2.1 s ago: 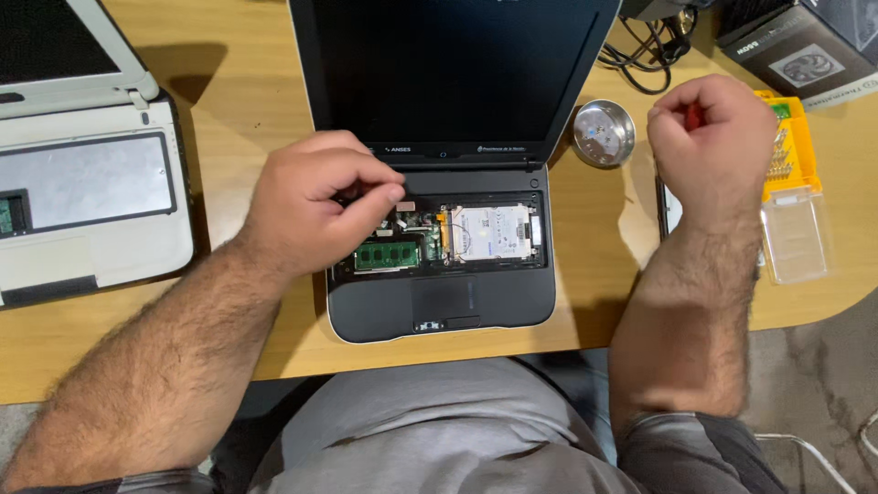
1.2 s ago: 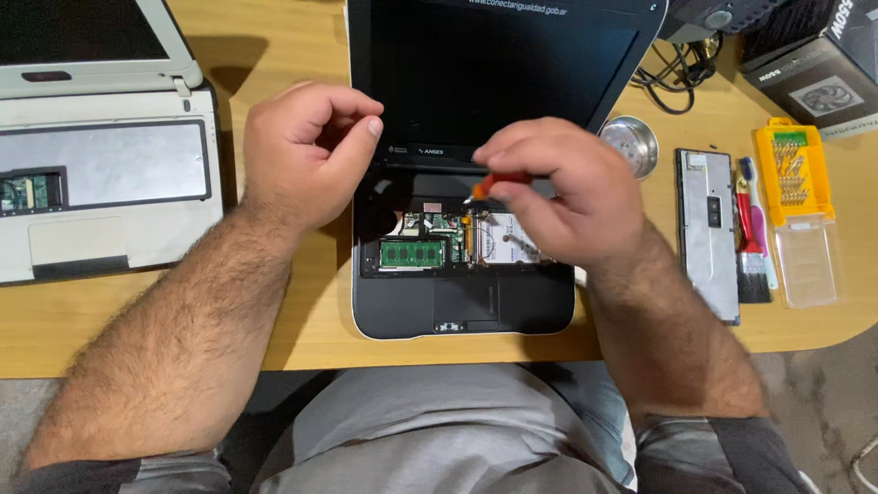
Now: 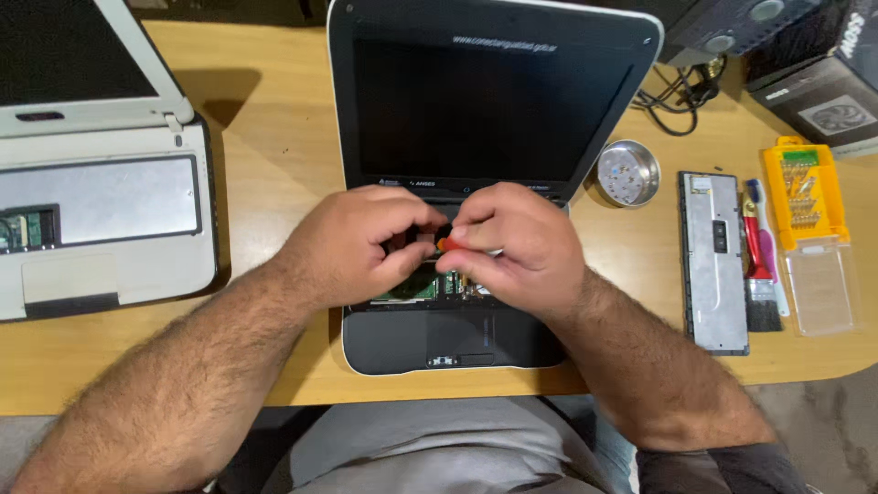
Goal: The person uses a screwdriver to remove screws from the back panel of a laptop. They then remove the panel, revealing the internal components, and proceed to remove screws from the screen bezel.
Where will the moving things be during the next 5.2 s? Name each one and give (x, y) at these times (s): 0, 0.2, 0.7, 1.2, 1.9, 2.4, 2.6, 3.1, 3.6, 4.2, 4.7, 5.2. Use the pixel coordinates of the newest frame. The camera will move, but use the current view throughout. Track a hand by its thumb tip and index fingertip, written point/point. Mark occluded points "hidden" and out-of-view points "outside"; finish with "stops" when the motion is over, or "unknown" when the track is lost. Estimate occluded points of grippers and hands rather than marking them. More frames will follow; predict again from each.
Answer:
left hand: (432, 242)/(440, 226) (439, 253)/(445, 240) (440, 252)/(449, 239) (440, 252)/(429, 256) (448, 251)/(463, 204) (443, 245)/(464, 208) (443, 243)/(456, 196) (451, 252)/(466, 199) (450, 254)/(461, 195) (443, 252)/(454, 185) (440, 253)/(457, 187) (400, 205)/(416, 182)
right hand: (438, 255)/(449, 238) (432, 260)/(440, 243) (442, 243)/(454, 232) (453, 248)/(431, 255) (454, 244)/(437, 247) (466, 239)/(437, 246) (449, 252)/(437, 233) (446, 247)/(440, 239) (443, 258)/(447, 245) (445, 253)/(437, 234) (445, 262)/(438, 247) (450, 243)/(443, 219)

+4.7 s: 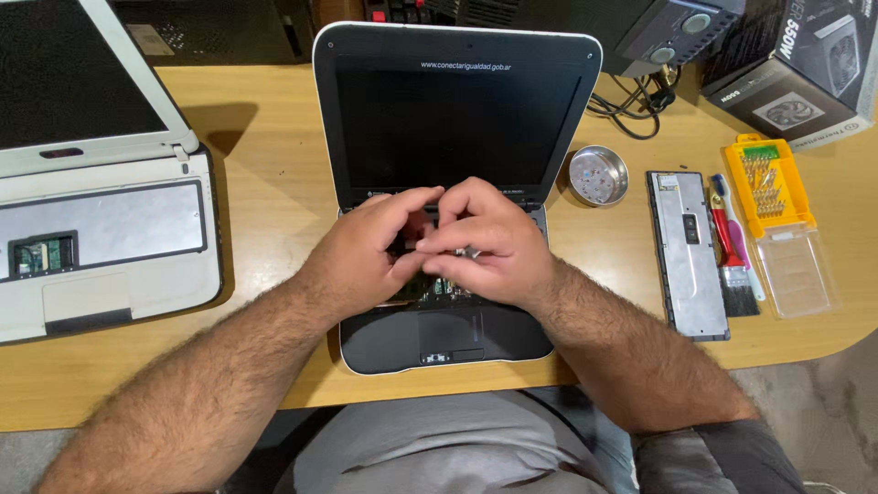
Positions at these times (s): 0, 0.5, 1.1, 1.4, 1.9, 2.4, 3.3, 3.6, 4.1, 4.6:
red and orange screwdriver: hidden (439, 239) (433, 241) (435, 236) (432, 242) (459, 218) (459, 230) hidden hidden hidden
left hand: (425, 256)/(436, 194) (386, 213)/(399, 191) (392, 221)/(402, 208) (394, 227)/(406, 210) (397, 240)/(412, 214) (414, 255)/(416, 235) (422, 253)/(423, 257) (423, 261)/(418, 265) (397, 213)/(397, 208) (364, 184)/(364, 189)
right hand: (428, 261)/(421, 247) (432, 244)/(424, 221) (429, 250)/(416, 225) (447, 234)/(414, 215) (431, 241)/(415, 223) (462, 212)/(455, 192) (426, 256)/(425, 246) (423, 257)/(425, 253) (595, 163)/(589, 160) (633, 168)/(619, 168)

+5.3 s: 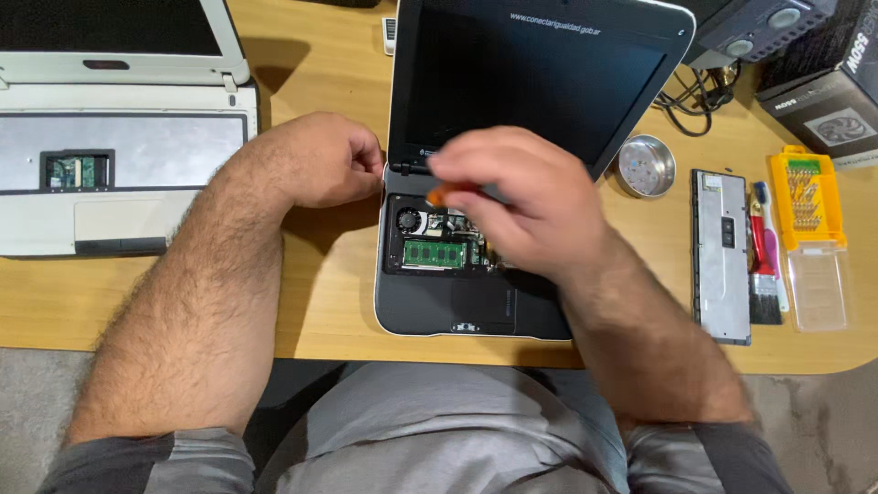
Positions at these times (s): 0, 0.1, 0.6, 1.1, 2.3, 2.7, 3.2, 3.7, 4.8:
red and orange screwdriver: (446, 193) (414, 180) (411, 182) (408, 185) (396, 188) (389, 193) (402, 187) (414, 182) (423, 176)
left hand: (379, 184)/(371, 189) (378, 184)/(369, 193) (371, 188)/(371, 191) (373, 190)/(366, 194) (385, 194)/(389, 186) (389, 203)/(384, 190) (419, 203)/(407, 178) (411, 202)/(396, 183) (419, 206)/(413, 180)
right hand: (445, 193)/(436, 170) (414, 176)/(409, 161) (415, 177)/(410, 166) (413, 179)/(408, 169) (391, 189)/(407, 177) (396, 186)/(377, 177) (412, 182)/(395, 167) (419, 171)/(395, 167) (407, 193)/(412, 150)

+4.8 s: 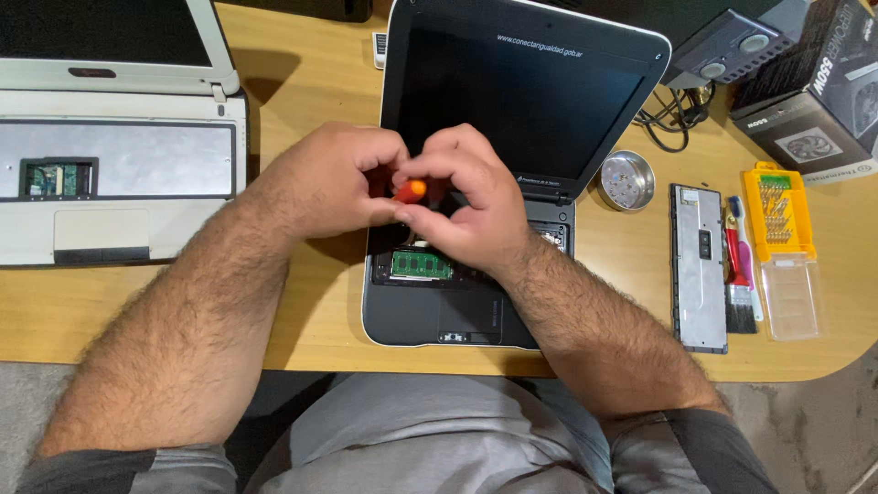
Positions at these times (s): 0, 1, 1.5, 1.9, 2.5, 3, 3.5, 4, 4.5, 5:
red and orange screwdriver: (412, 189) (409, 186) (398, 197) (398, 197) (400, 196) (398, 198) (402, 188) (394, 204) (411, 189) (423, 176)
left hand: (408, 218)/(401, 192) (377, 192)/(371, 186) (371, 201)/(369, 192) (373, 202)/(369, 192) (374, 203)/(372, 193) (381, 204)/(360, 205) (375, 196)/(382, 193) (388, 214)/(413, 195) (407, 215)/(380, 194) (363, 206)/(384, 198)
right hand: (396, 206)/(401, 164) (417, 178)/(409, 170) (405, 187)/(396, 183) (403, 189)/(394, 185) (413, 192)/(395, 183) (416, 193)/(394, 182) (423, 184)/(402, 173) (396, 204)/(400, 197) (398, 197)/(398, 167) (421, 175)/(419, 145)

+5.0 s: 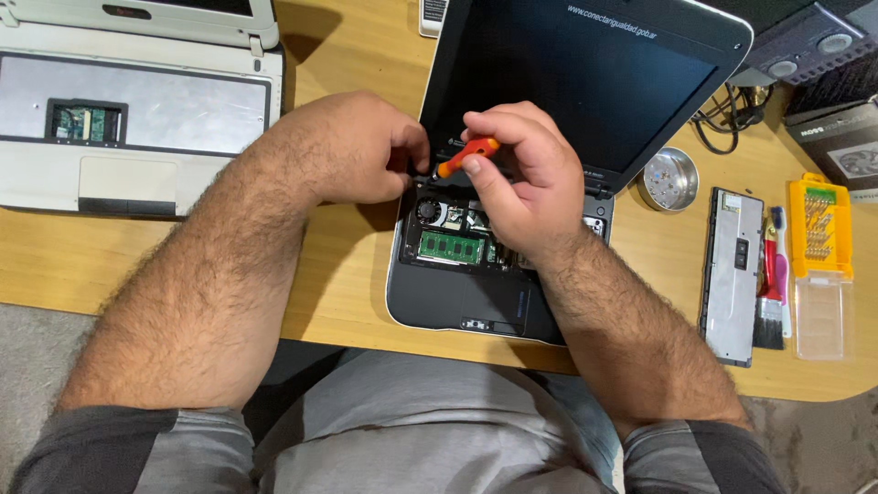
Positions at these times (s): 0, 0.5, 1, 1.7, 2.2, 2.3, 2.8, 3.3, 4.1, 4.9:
red and orange screwdriver: (469, 154) (457, 159) (453, 163) (445, 172) (448, 171) (449, 170) (448, 167) (453, 169) (450, 168) (442, 171)
left hand: (397, 180)/(419, 174) (396, 179)/(408, 176) (401, 181)/(409, 177) (410, 185)/(414, 172) (419, 188)/(423, 175) (421, 188)/(423, 174) (423, 190)/(424, 179) (436, 188)/(425, 171) (404, 181)/(405, 168) (409, 185)/(411, 171)
right hand: (468, 152)/(469, 120) (455, 159)/(455, 130) (451, 161)/(446, 138) (445, 172)/(430, 144) (453, 174)/(434, 151) (464, 168)/(435, 149) (452, 172)/(437, 141) (440, 175)/(438, 138) (459, 160)/(442, 145) (452, 164)/(437, 160)

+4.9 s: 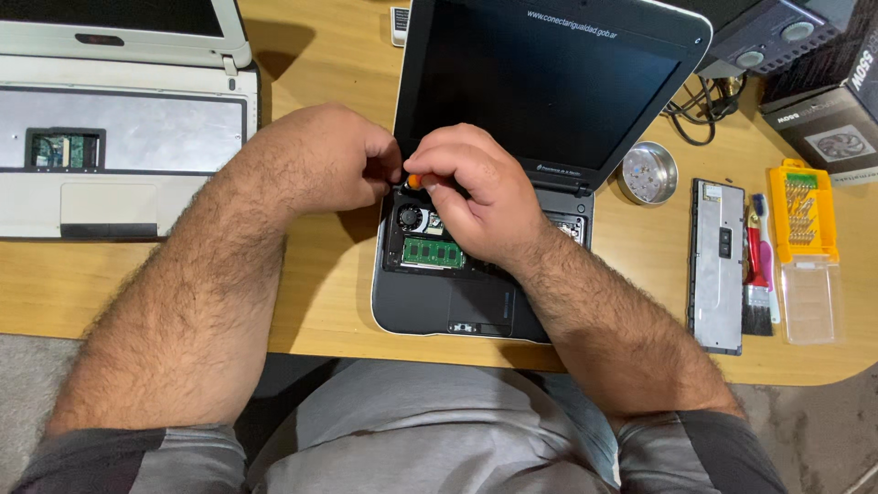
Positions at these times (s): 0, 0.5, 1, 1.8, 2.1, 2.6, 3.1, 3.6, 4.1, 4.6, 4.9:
red and orange screwdriver: (416, 180) (403, 255) (403, 260) (404, 267) (394, 261) hidden hidden hidden hidden hidden (400, 262)
right hand: (425, 173)/(409, 169) (412, 244)/(385, 248) (395, 254)/(379, 254) (396, 293)/(372, 255) (400, 284)/(401, 262) (402, 269)/(395, 264) (393, 277)/(392, 256) (402, 289)/(397, 268) (402, 281)/(403, 270) (396, 281)/(407, 264) (408, 270)/(401, 256)

